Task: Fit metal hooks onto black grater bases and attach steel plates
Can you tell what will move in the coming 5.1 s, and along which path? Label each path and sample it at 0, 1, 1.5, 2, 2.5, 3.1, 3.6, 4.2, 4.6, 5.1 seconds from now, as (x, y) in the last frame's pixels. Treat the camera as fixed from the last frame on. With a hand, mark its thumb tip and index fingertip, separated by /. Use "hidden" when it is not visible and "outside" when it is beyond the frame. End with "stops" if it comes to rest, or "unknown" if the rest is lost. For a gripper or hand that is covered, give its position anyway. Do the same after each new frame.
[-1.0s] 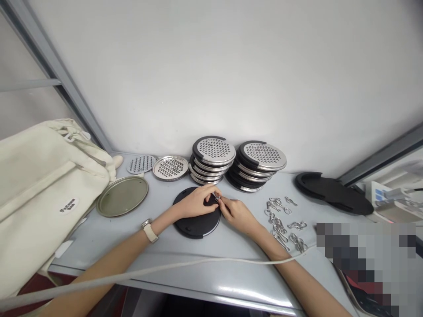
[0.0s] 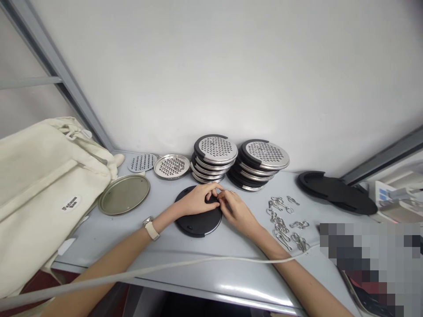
black base with perforated steel cover: (198, 212) (198, 213) (198, 212) (197, 212) (201, 209) (235, 176) (273, 143) (270, 149) stops
small metal hook: (219, 193) hidden hidden hidden hidden (242, 211) (289, 176) hidden hidden hidden
left hand: (217, 204)/(225, 191) (217, 204)/(225, 193) (211, 198)/(221, 190) (169, 209)/(181, 197) (183, 221)/(189, 203) (196, 210)/(204, 203) (211, 227)/(217, 230) (218, 242)/(225, 246) (172, 199)/(174, 201) (141, 199)/(138, 202)
right hand: (222, 202)/(219, 202) (224, 223)/(212, 196) (218, 235)/(213, 196) (213, 234)/(211, 199) (217, 228)/(213, 196) (237, 196)/(235, 193) (278, 151)/(272, 161) (287, 165)/(280, 178) (285, 201)/(291, 213) (267, 197)/(266, 203)

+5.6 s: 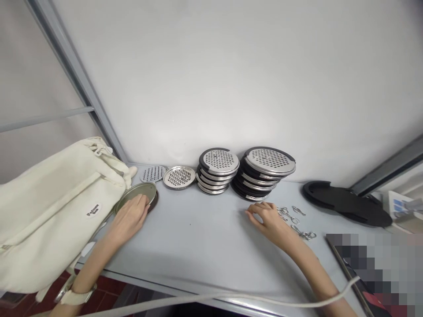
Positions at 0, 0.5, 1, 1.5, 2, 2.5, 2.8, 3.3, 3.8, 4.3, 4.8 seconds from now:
olive round metal tray: (136, 200) (198, 225) (218, 236) (219, 235) (220, 235) (220, 235) (219, 236) (219, 238) (217, 233) stops
flat grey perforated disc: (153, 173) (153, 173) (153, 173) (156, 173) (152, 160) (220, 234) (230, 246) (220, 234) (221, 231) (219, 231) (217, 231)
left hand: (146, 205)/(144, 210) (196, 251)/(200, 260) (182, 199)/(185, 200) (158, 181)/(157, 180) (150, 164)/(151, 164) (204, 250)/(212, 247) (209, 261)/(220, 263) (196, 246)/(207, 253) (206, 247)/(214, 249) (194, 241)/(201, 240) (194, 238)/(197, 233)
right hand: (248, 212)/(247, 216) (237, 214)/(234, 216) (237, 221)/(235, 214) (239, 218)/(237, 215) (241, 216)/(237, 214) (237, 220)/(234, 217) (238, 221)/(235, 220) (238, 218)/(234, 221) (232, 233)/(236, 224) (231, 232)/(234, 221) (229, 230)/(229, 215)

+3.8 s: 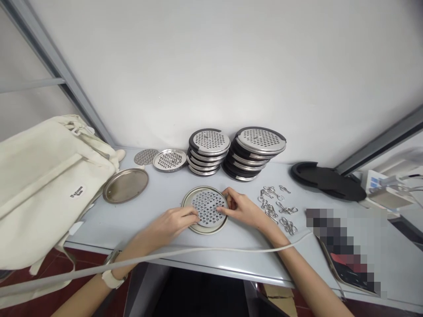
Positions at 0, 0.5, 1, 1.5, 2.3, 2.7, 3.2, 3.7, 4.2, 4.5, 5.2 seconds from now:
olive round metal tray: (204, 210) (205, 210) (204, 209) (205, 210) (211, 212) stops
left hand: (193, 223)/(201, 224) (182, 218)/(189, 217) (182, 215)/(185, 211) (188, 221)/(186, 214) (215, 252)/(211, 221) (221, 245)/(222, 194) (220, 241)/(222, 196) (219, 240)/(222, 200) (220, 240)/(224, 197) stops
right hand: (219, 210)/(224, 202) (219, 209)/(222, 199) (216, 207)/(218, 194) (213, 214)/(213, 201) (226, 196)/(219, 196) (226, 195)/(222, 198) (227, 193)/(221, 198) (226, 196)/(227, 202) (224, 200)/(222, 193) (219, 207)/(220, 193) (223, 200)/(222, 193)

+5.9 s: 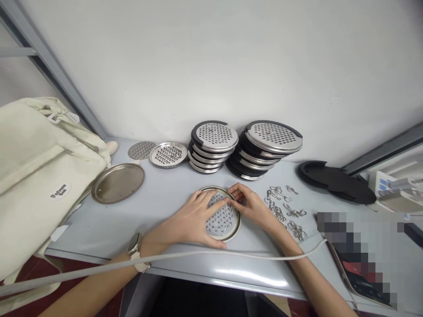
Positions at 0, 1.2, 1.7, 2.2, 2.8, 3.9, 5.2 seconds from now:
shiny perforated steel lid: (168, 154) (170, 154) (160, 140) (157, 158) (212, 206) (209, 211) (239, 227)
black round plastic base: (348, 186) (348, 186) (348, 186) (348, 186) (348, 186) (348, 186) (410, 155)
left hand: (226, 251)/(230, 199) (168, 168)/(169, 168) (155, 154)/(158, 154) (129, 143)/(133, 149) (194, 187)/(191, 189) (195, 193)/(190, 194) (196, 188)/(202, 194)
right hand: (229, 199)/(229, 194) (228, 199)/(229, 195) (228, 199)/(228, 195) (230, 195)/(227, 197) (234, 191)/(231, 186) (228, 198)/(225, 191) (336, 182)/(345, 175)

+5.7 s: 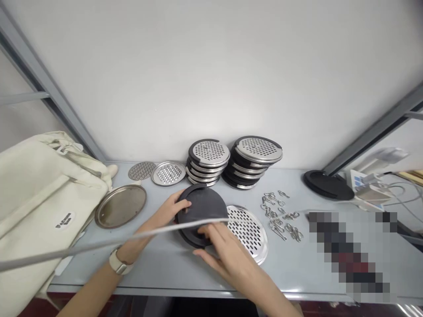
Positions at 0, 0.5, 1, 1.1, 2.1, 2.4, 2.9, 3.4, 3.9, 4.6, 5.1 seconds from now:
shiny perforated steel lid: (243, 232) (240, 233) (241, 239) (241, 239) (209, 221) (205, 218) (206, 219) hidden hidden hidden hidden
black round plastic base: (202, 216) (187, 217) (193, 214) (192, 214) (199, 220) (200, 219) (202, 219) (204, 203) (216, 216) (216, 217) (199, 225)
small metal hook: hidden hidden hidden hidden hidden hidden hidden hidden (284, 212) (279, 209) (221, 199)
left hand: (193, 202)/(193, 198) (184, 196)/(181, 202) (183, 198)/(181, 197) (182, 198)/(181, 197) (189, 198)/(191, 202) (190, 198)/(190, 204) (194, 200)/(191, 205) (191, 211)/(194, 202) (201, 229)/(212, 228) (202, 234)/(204, 227) (195, 219)/(188, 226)
right hand: (201, 247)/(201, 234) (246, 226)/(257, 224) (250, 228)/(257, 222) (250, 226)/(257, 220) (215, 250)/(224, 201) (206, 248)/(219, 199) (209, 250)/(220, 197) (249, 222)/(252, 200) (287, 214)/(287, 212) (278, 208)/(282, 210) (227, 201)/(226, 204)

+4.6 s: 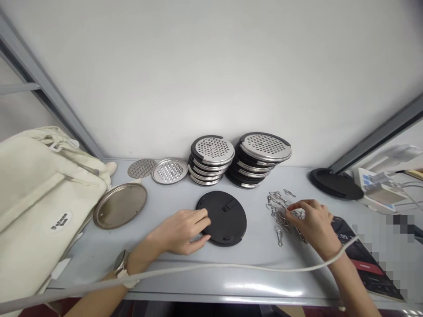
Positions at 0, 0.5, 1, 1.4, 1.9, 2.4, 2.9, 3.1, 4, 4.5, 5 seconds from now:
black round plastic base: (221, 218) (203, 227) (202, 223) stops
small metal hook: (286, 210) (226, 199) (222, 197) stops
left hand: (207, 236)/(208, 229) (199, 221)/(191, 227) (222, 208)/(220, 203) (217, 204)/(217, 202) (217, 205)/(219, 200) (218, 205)/(220, 199) (217, 205)/(220, 201) (218, 205)/(221, 199) (219, 206)/(225, 196) stops
right hand: (285, 208)/(289, 210) (233, 201)/(232, 204) (223, 196)/(224, 201) (221, 197)/(225, 203) (222, 199)/(226, 206) (222, 199)/(225, 207) (222, 201)/(224, 209) stops

